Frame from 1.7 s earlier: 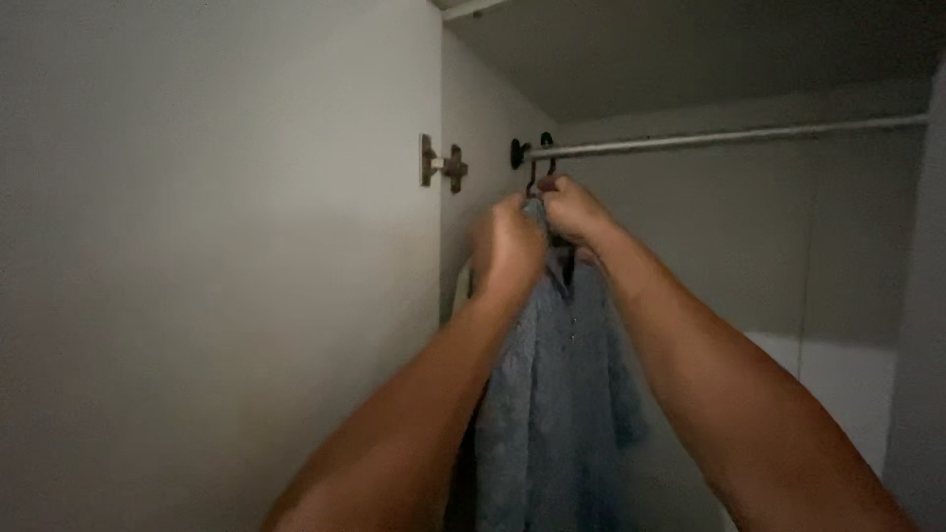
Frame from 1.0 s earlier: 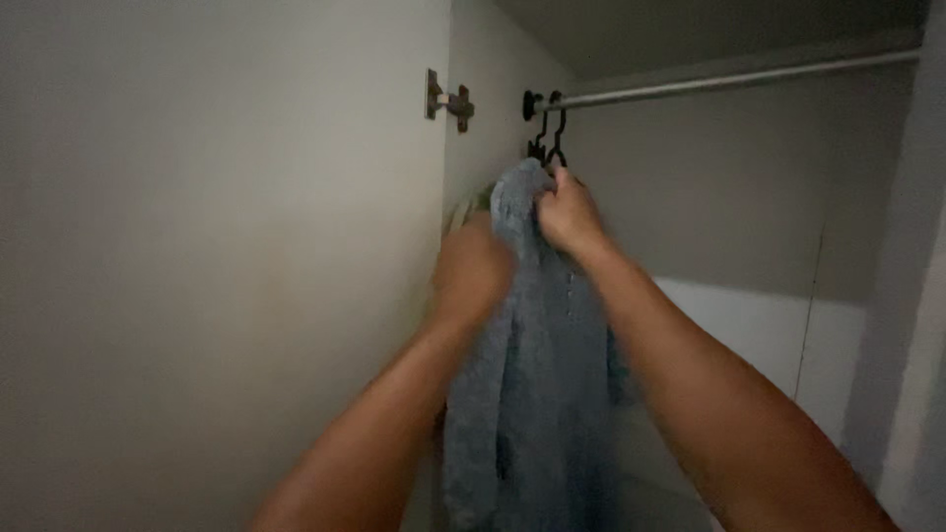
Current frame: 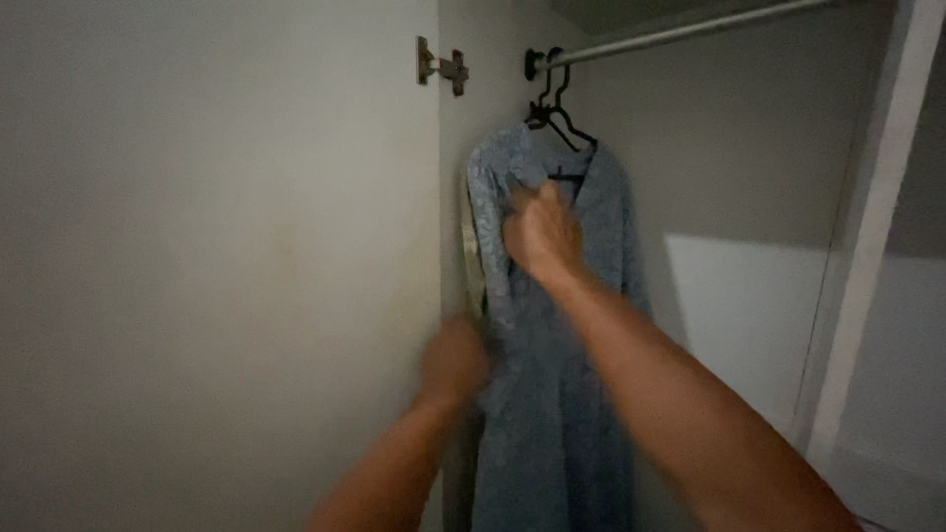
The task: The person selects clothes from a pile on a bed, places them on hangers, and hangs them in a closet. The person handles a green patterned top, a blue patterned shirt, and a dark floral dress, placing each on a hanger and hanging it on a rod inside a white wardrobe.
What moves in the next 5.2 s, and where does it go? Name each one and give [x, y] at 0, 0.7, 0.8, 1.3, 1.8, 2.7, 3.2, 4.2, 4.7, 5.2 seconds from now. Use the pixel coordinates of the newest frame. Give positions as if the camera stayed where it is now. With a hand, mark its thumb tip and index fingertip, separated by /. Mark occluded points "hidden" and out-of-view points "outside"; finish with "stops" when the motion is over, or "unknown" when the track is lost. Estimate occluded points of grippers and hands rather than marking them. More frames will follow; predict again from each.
blue patterned shirt: [554, 332] [499, 321] [491, 317] [493, 313] [524, 314] hidden hidden hidden hidden hidden
left hand: [483, 332]/[472, 327] [409, 297]/[400, 264] [397, 296]/[389, 265] [408, 331]/[408, 285] [496, 315]/[491, 273] outside/[80, 493] unknown
right hand: [513, 219]/[511, 180] [439, 198]/[433, 207] [436, 191]/[432, 187] [459, 182]/[461, 175] [513, 179]/[506, 185] [125, 376]/[94, 349] unknown

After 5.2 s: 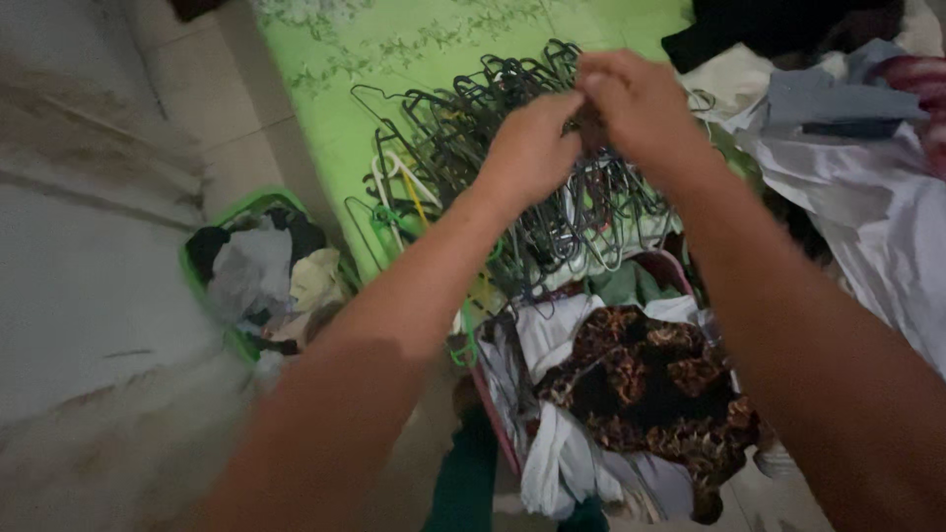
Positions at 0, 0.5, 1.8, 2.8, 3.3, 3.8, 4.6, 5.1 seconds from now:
black plastic hanger: hidden hidden [574, 172] [733, 231] outside outside outside [788, 505]
dark floral dress: [650, 392] [650, 392] [650, 392] [650, 392] [650, 392] [650, 392] [638, 384] [619, 365]
left hand: [576, 138]/[582, 100] [521, 181]/[523, 157] [523, 213]/[520, 204] [709, 259]/[703, 238] [822, 440]/[812, 422] outside outside/[785, 517] [712, 471]/[700, 444]
right hand: [595, 83]/[584, 70] [547, 156]/[554, 136] [575, 136]/[575, 150] [714, 227]/[699, 202] outside outside outside [833, 524]/[806, 505]

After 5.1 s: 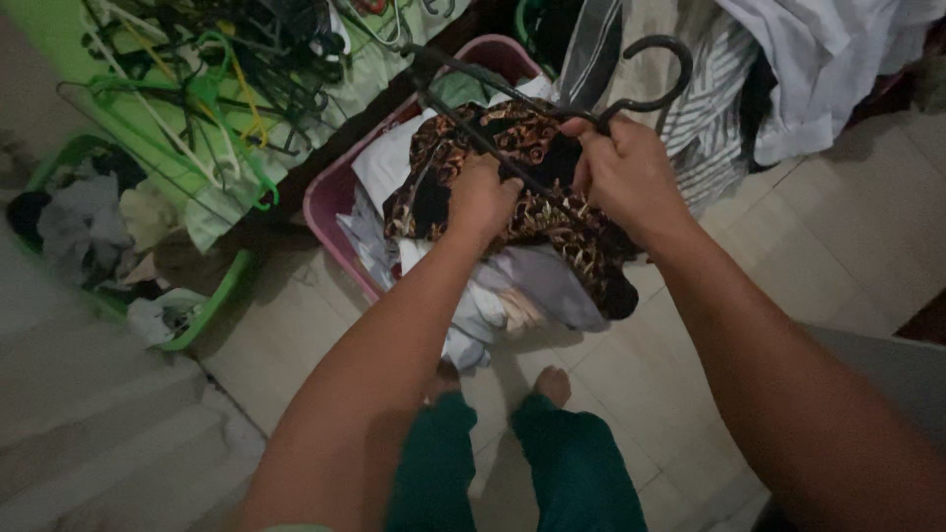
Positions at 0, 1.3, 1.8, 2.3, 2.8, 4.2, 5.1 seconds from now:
black plastic hanger: [540, 136] outside hidden hidden hidden hidden hidden
dark floral dress: [510, 185] [596, 159] [626, 73] [557, 7] outside outside [413, 4]
left hand: [518, 184]/[502, 161] outside outside [440, 1]/outside unknown
right hand: [588, 127]/[568, 132] outside unknown

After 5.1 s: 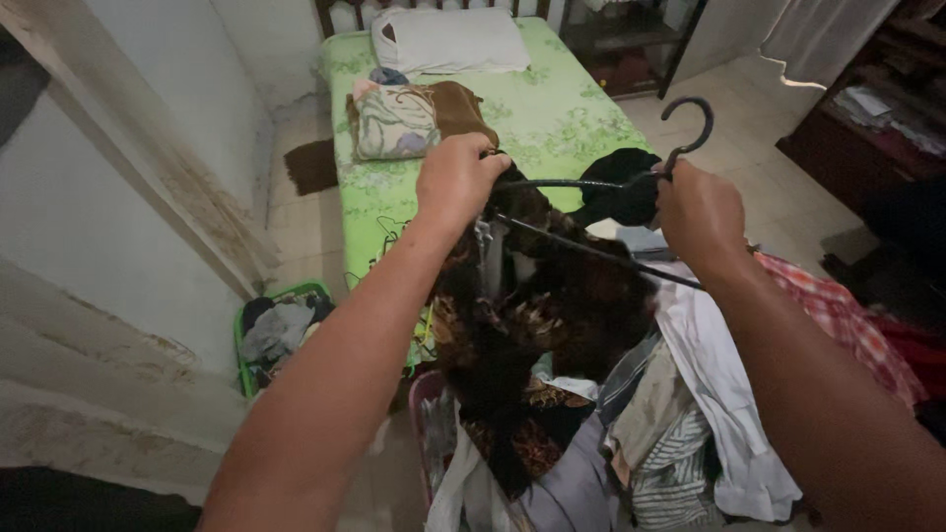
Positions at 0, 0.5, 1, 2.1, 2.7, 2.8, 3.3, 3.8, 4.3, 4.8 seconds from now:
black plastic hanger: [628, 207] [585, 230] [595, 250] [552, 221] [501, 257] [496, 262] [481, 265] [462, 249] [460, 238] [477, 209]
dark floral dress: [525, 318] [490, 310] [487, 306] [501, 315] [480, 333] [476, 334] [467, 333] [487, 330] [488, 327] [465, 329]
left hand: [504, 162]/[486, 163] [493, 147]/[479, 146] [503, 147]/[494, 139] [511, 214]/[506, 192] [447, 245]/[470, 224] [445, 248]/[469, 229] [426, 257]/[446, 236] [415, 266]/[419, 237] [419, 254]/[420, 229] [433, 231]/[432, 202]
right hand: [659, 187]/[660, 180] [581, 215]/[583, 219] [595, 233]/[581, 229] [554, 202]/[548, 201] [526, 257]/[511, 257] [525, 269]/[509, 265] [545, 291]/[553, 299] [566, 243]/[562, 253] [562, 238]/[563, 225] [524, 303]/[524, 304]

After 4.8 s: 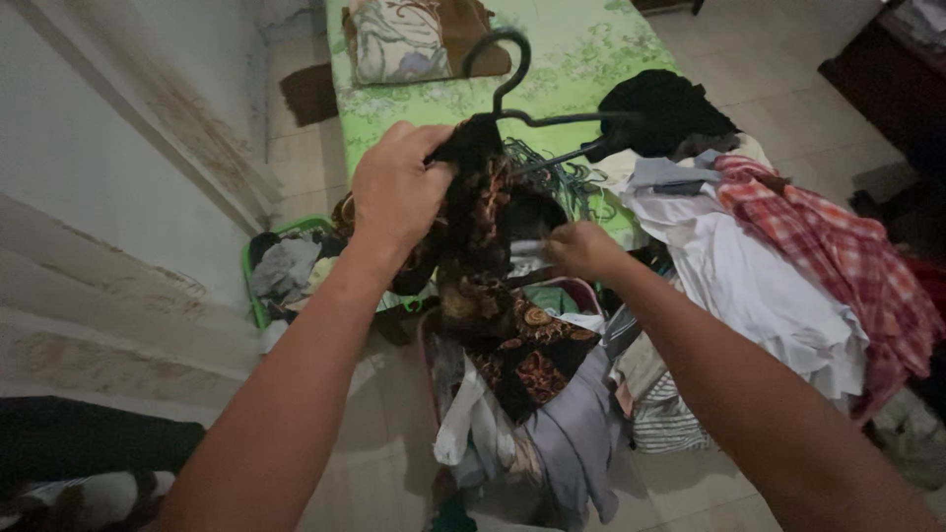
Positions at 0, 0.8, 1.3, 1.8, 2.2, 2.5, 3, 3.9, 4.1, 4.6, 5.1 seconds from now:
black plastic hanger: [500, 140] [475, 120] [473, 122] [458, 108] [453, 129] [441, 113] [441, 126] [468, 151] [487, 161] [494, 150] [485, 139]
dark floral dress: [480, 273] [480, 251] [479, 253] [485, 244] [486, 256] [490, 248] [488, 250] [518, 252] [522, 256] [519, 259] [515, 251]
left hand: [448, 165]/[448, 131] [425, 144]/[410, 103] [422, 138]/[413, 98] [407, 126]/[395, 90] [401, 152]/[392, 111] [371, 135]/[362, 90] [379, 140]/[382, 95] [413, 170]/[416, 136] [431, 181]/[433, 148] [429, 167]/[429, 135] [436, 173]/[432, 139]
right hand: [543, 247]/[544, 247] [546, 271]/[550, 258] [556, 296]/[556, 289] [573, 263]/[568, 261] [568, 229]/[560, 232] [590, 253]/[572, 236] [617, 251]/[624, 244] [654, 122]/[647, 125] [638, 121]/[630, 124] [622, 135]/[629, 136] [613, 127]/[606, 126]

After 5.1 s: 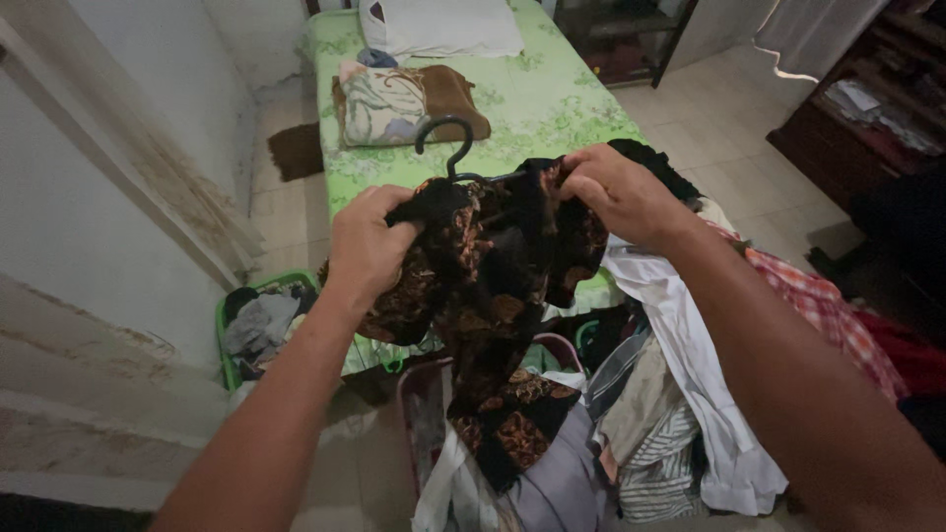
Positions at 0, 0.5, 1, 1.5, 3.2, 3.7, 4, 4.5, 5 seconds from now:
black plastic hanger: [461, 195] [494, 143] outside [599, 72] outside [911, 35] outside hidden hidden
dark floral dress: [491, 296] [501, 283] [559, 202] [545, 256] [683, 202] [756, 282] [858, 394] outside hidden
left hand: [417, 225]/[414, 195] [398, 182]/[398, 148] [420, 20]/outside [477, 74]/[471, 50] [564, 229]/[554, 204] [655, 67]/outside outside unknown
right hand: [573, 185]/[567, 184] [609, 149]/[591, 127] outside [654, 78]/[672, 55] outside outside outside unknown

